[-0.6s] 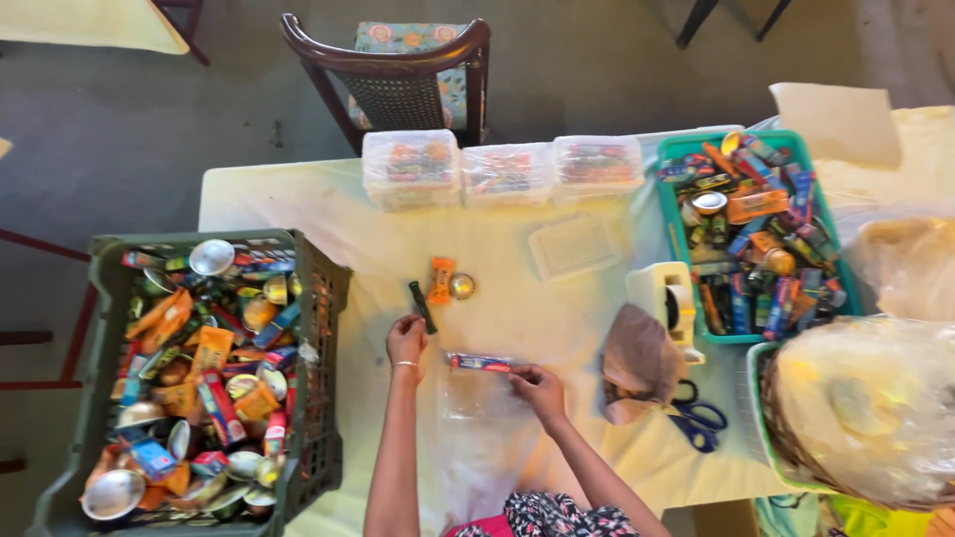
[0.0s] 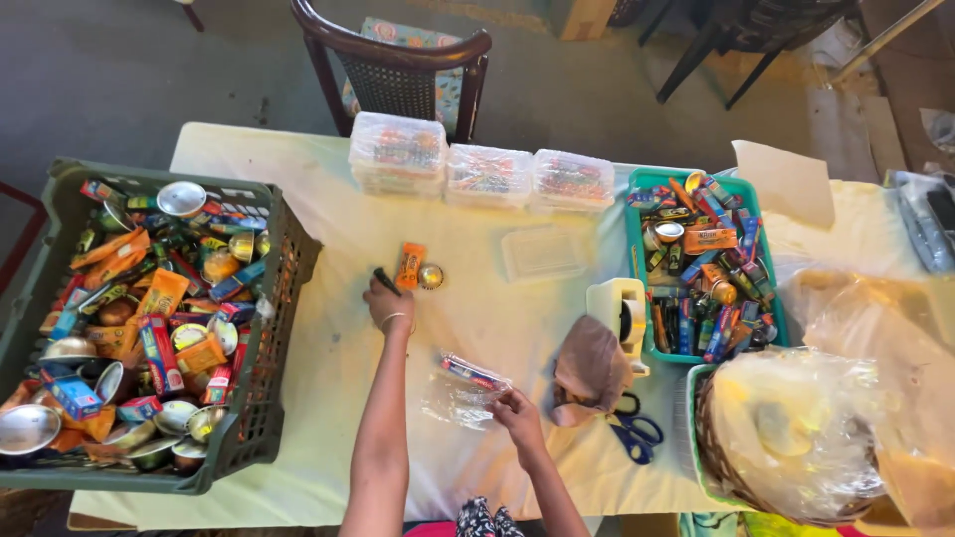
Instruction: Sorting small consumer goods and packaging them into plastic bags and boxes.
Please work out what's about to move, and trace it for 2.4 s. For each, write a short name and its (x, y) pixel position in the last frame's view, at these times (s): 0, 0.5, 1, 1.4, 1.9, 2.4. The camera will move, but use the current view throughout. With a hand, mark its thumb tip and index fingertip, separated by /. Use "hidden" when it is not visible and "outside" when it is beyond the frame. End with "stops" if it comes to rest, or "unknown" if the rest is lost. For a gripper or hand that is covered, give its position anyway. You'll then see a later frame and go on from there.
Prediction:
dark green tube-shaped packet: (385, 280) (524, 400) (545, 364) (542, 370) (553, 342) (536, 342)
clear plastic bag with red and blue packet: (466, 388) (475, 372) (475, 372) (485, 350) (499, 315) (495, 319)
left hand: (404, 290)/(373, 275) (526, 408)/(525, 397) (478, 374)/(472, 379) (490, 341)/(475, 363) (497, 312)/(488, 329) (495, 343)/(496, 350)
right hand: (500, 399)/(498, 391) (546, 378)/(540, 371) (575, 368)/(573, 362) (572, 370)/(571, 366) (579, 353)/(579, 349) (565, 347)/(564, 345)

